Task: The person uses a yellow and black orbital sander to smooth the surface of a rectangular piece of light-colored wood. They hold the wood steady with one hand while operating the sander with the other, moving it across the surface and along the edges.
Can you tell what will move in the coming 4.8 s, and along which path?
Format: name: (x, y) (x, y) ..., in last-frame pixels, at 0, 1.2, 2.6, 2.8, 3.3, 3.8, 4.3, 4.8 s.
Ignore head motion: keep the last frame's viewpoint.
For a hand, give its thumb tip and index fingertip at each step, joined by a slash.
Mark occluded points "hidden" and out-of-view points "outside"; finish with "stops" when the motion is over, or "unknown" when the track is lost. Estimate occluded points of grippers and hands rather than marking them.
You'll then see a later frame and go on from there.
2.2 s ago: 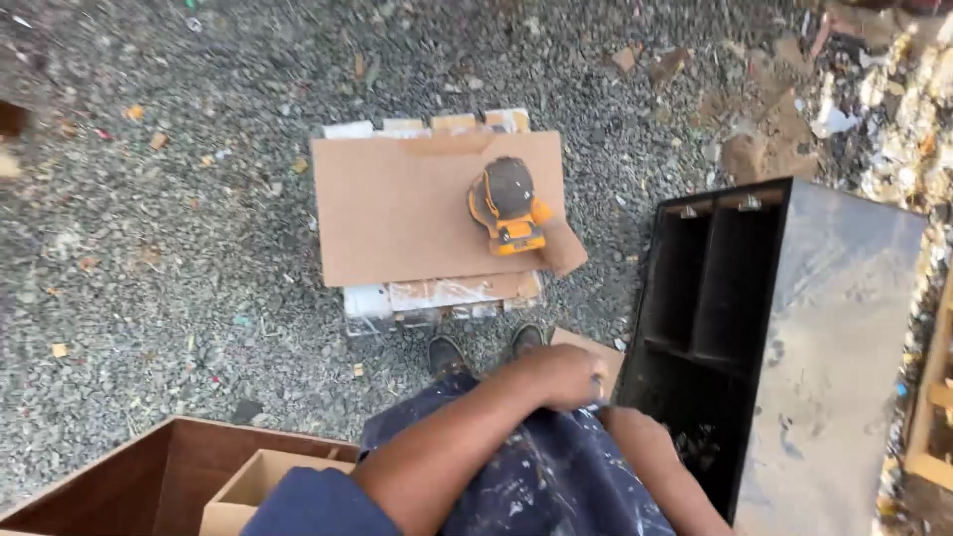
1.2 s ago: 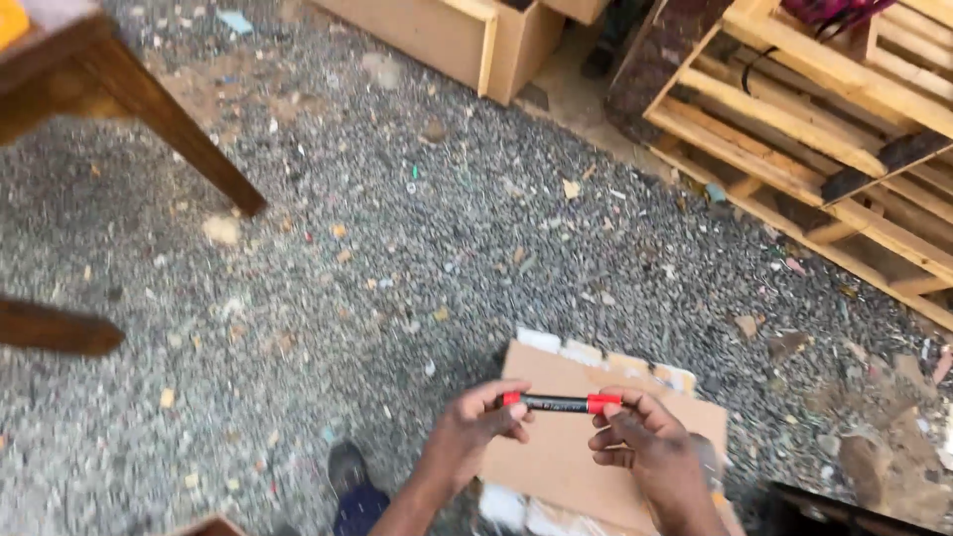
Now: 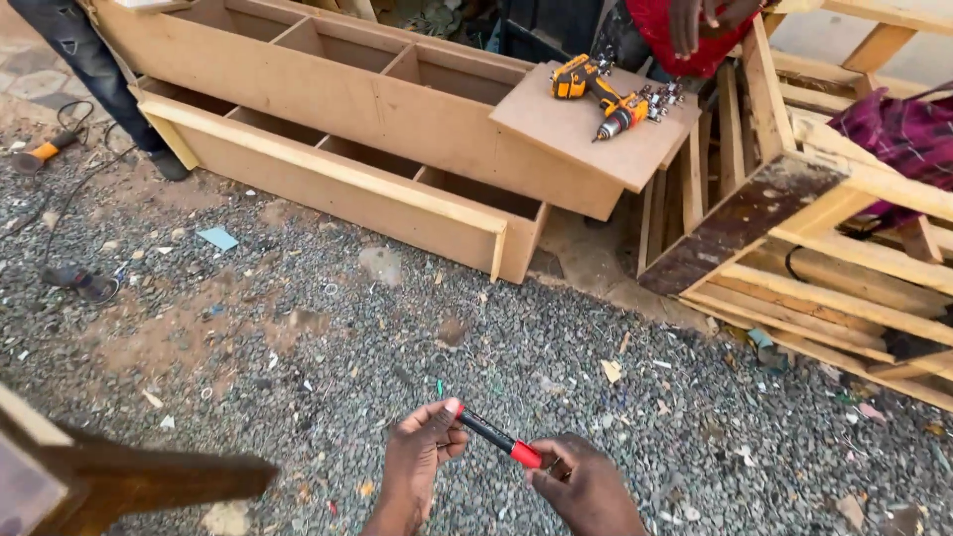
red and black marker: (494, 436) (563, 121) hidden hidden hidden hidden hidden hidden
left hand: (455, 408)/(459, 404) (542, 127)/(548, 133) outside outside outside outside outside outside
right hand: (527, 478)/(529, 451) (546, 139)/(560, 148) outside outside outside outside outside outside

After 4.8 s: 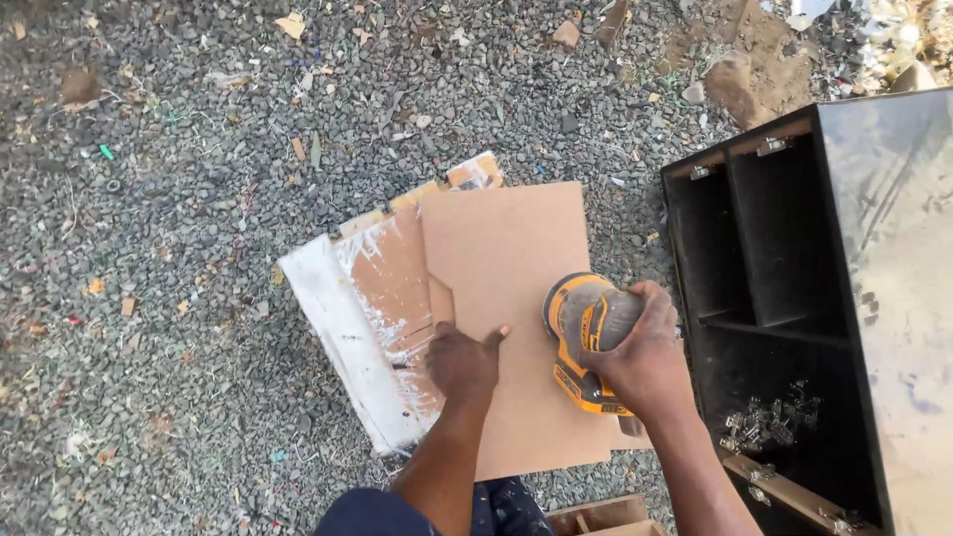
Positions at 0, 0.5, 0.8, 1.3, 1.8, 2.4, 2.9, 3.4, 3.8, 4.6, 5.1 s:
yellow and black orbital sander: (593, 335) (613, 281) (634, 236) (659, 234) (631, 179) (628, 209) (616, 249) (610, 210) (621, 189) (615, 181) (626, 268)
rectangular light brown wooden board: (518, 331) (544, 320) (536, 307) (544, 304) (546, 295) (529, 280) (527, 269) (532, 253) (529, 259) (527, 253) (538, 245)
left hand: (507, 335)/(443, 338) (505, 264)/(476, 252) (535, 248)/(495, 217) (549, 252)/(502, 216) (546, 260)/(537, 225) (543, 161)/(528, 199) (537, 165)/(531, 200) (536, 157)/(530, 197) (534, 158)/(527, 195) (540, 154)/(533, 183) (538, 149)/(533, 173)
right hand: (577, 361)/(633, 294) (605, 316)/(631, 248) (629, 276)/(653, 199) (671, 241)/(673, 188) (632, 168)/(635, 141) (627, 209)/(624, 180) (616, 233)/(598, 228) (609, 209)/(595, 194) (624, 185)/(614, 156) (624, 178)/(613, 150) (618, 251)/(604, 271)

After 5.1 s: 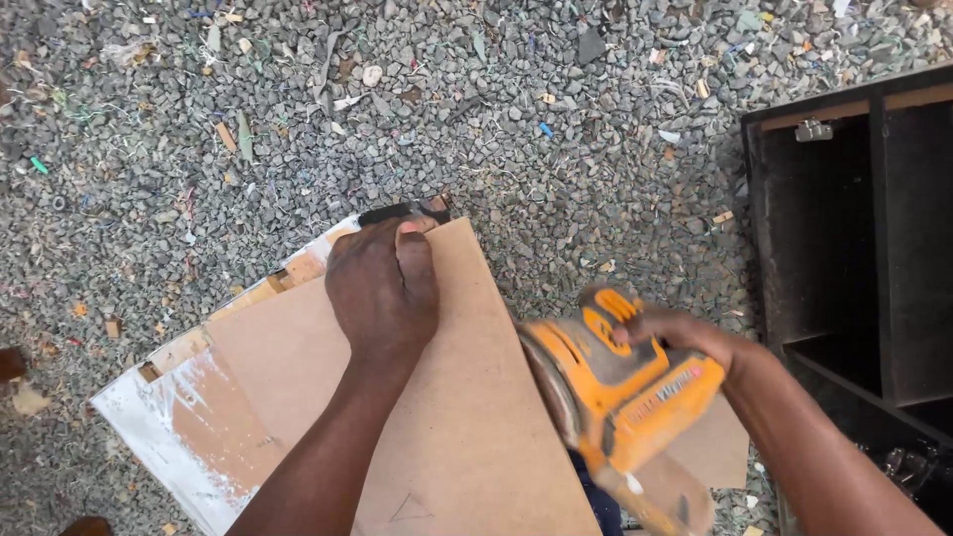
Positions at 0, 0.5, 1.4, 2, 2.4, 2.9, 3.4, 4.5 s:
yellow and black orbital sander: (618, 384) (561, 241) (558, 263) (495, 208) (648, 440) (552, 224) (645, 439) (650, 332)
rectangular light brown wooden board: (410, 424) (407, 417) (397, 414) (384, 427) (403, 423) (403, 403) (405, 401) (446, 428)
left hand: (407, 227)/(431, 241) (405, 223)/(435, 240) (382, 219)/(431, 218) (353, 224)/(417, 203) (372, 227)/(425, 209) (372, 225)/(427, 210) (368, 226)/(419, 208) (451, 252)/(509, 218)
right hand: (614, 337)/(598, 349) (570, 201)/(550, 216) (568, 280)/(593, 134) (515, 232)/(518, 46) (662, 442)/(667, 335) (571, 205)/(564, 134) (657, 437)/(647, 346) (650, 282)/(605, 286)

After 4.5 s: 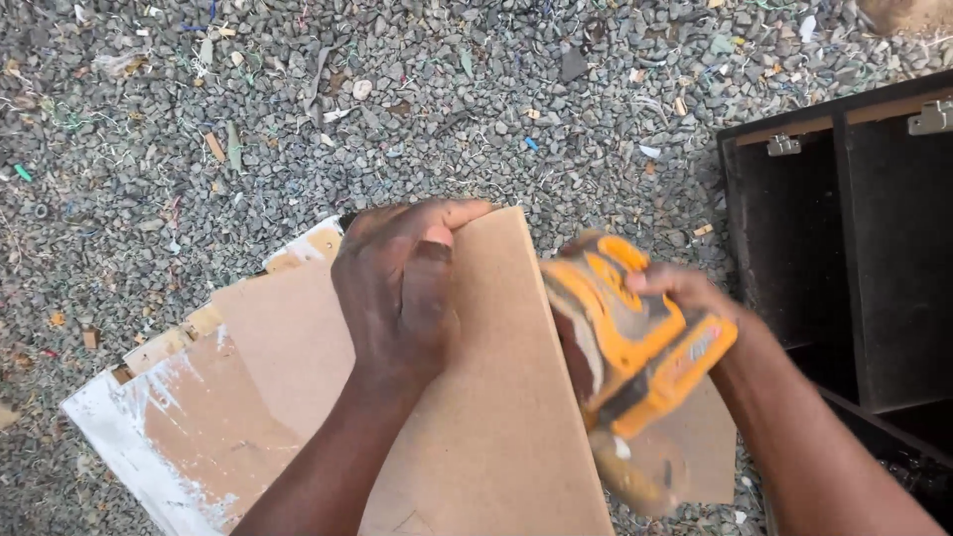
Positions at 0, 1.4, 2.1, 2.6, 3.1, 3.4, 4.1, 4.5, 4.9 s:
yellow and black orbital sander: (633, 335) (599, 360) (583, 331) (623, 413) (578, 355) (510, 242) (624, 430) (616, 426) (632, 450)
rectangular light brown wooden board: (424, 417) (409, 437) (406, 436) (397, 449) (394, 438) (396, 434) (402, 448) (403, 446) (392, 453)
left hand: (429, 241)/(488, 213) (431, 330)/(396, 273) (434, 349)/(406, 292) (457, 395)/(386, 339) (458, 400)/(389, 343) (463, 401)/(391, 342) (462, 402)/(391, 344) (458, 394)/(390, 341) (447, 399)/(388, 344)
right hand: (632, 285)/(588, 290) (629, 348)/(599, 262) (611, 314)/(588, 231) (641, 404)/(613, 314) (602, 352)/(582, 247) (538, 233)/(525, 124) (631, 392)/(597, 341) (612, 376)/(599, 379) (647, 445)/(625, 353)

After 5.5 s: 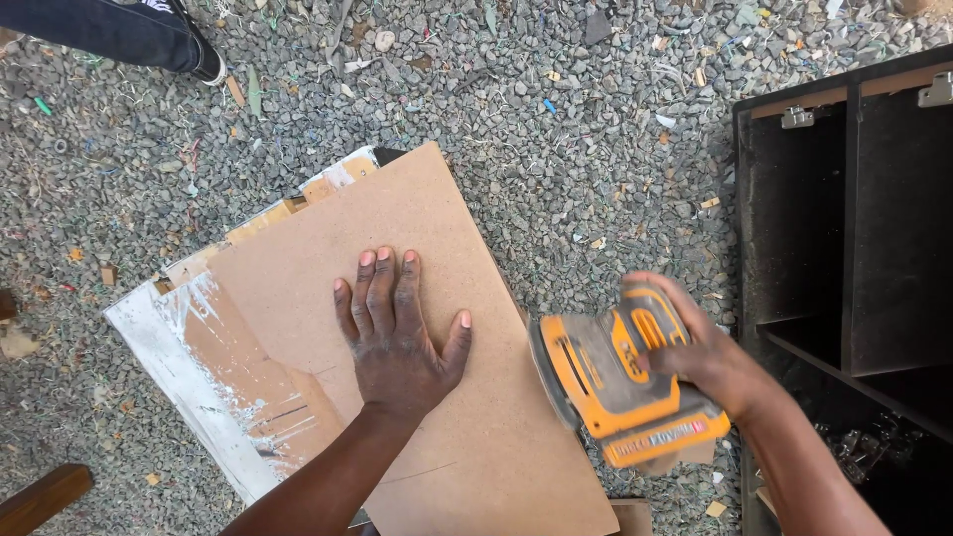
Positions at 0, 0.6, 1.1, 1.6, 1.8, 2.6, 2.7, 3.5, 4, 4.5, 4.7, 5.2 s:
yellow and black orbital sander: (625, 377) (618, 374) (548, 299) (622, 385) (576, 278) (586, 276) (602, 301) (641, 367) (595, 306) (582, 278) (666, 419) (535, 236)
rectangular light brown wooden board: (414, 357) (403, 357) (400, 365) (410, 364) (412, 361) (412, 344) (410, 339) stops
left hand: (466, 313)/(416, 254) (424, 309)/(410, 258) (403, 317)/(398, 262) (490, 371)/(427, 318) (496, 375)/(430, 314) (488, 341)/(416, 292) (487, 341)/(415, 291) (484, 341)/(412, 291) (486, 341)/(412, 291) (481, 341)/(410, 291) (483, 339)/(412, 291) (443, 334)/(414, 290)
right hand: (624, 375)/(620, 287) (634, 391)/(649, 284) (555, 357)/(555, 218) (628, 400)/(657, 286) (592, 265)/(589, 192) (590, 240)/(575, 208) (610, 273)/(602, 210) (667, 362)/(635, 272) (596, 261)/(566, 234) (591, 255)/(562, 201) (688, 426)/(662, 324) (558, 284)/(523, 145)

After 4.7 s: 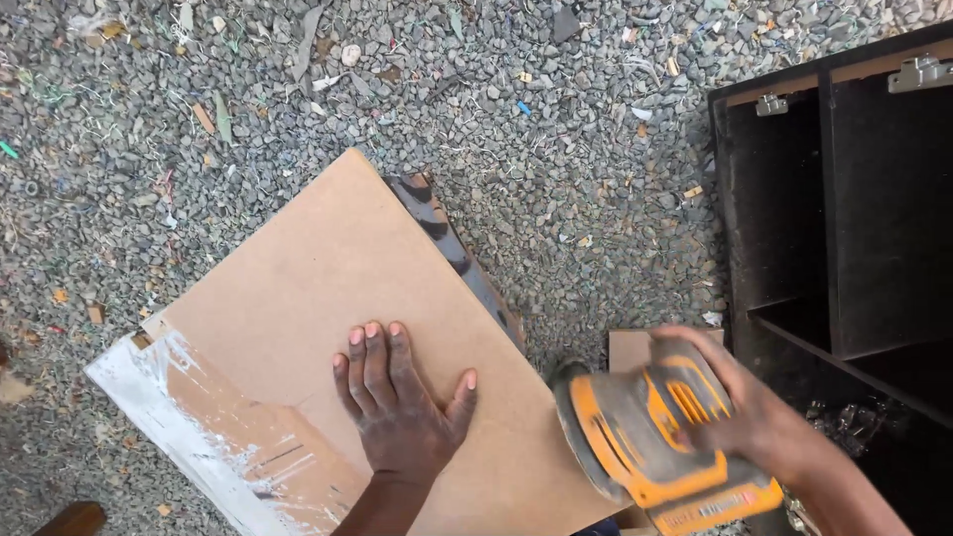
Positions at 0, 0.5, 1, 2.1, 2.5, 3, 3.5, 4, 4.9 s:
yellow and black orbital sander: (660, 436) (510, 276) (681, 481) (631, 387) (654, 416) (676, 446) (649, 429) (647, 428) (618, 387)
rectangular light brown wooden board: (390, 372) (395, 374) (389, 379) (401, 370) (403, 368) (396, 377) (391, 377) (394, 384) (402, 353)
left hand: (471, 370)/(394, 329) (429, 370)/(397, 328) (485, 377)/(406, 330) (513, 415)/(468, 339) (515, 406)/(459, 348) (524, 424)/(463, 373) (486, 409)/(463, 361) (523, 428)/(468, 368) (518, 417)/(462, 365)
right hand: (681, 443)/(650, 338) (536, 323)/(489, 185) (693, 518)/(704, 399) (625, 376)/(610, 286) (657, 395)/(620, 338) (674, 407)/(662, 411) (653, 465)/(650, 327) (656, 456)/(666, 325) (616, 354)/(601, 374)

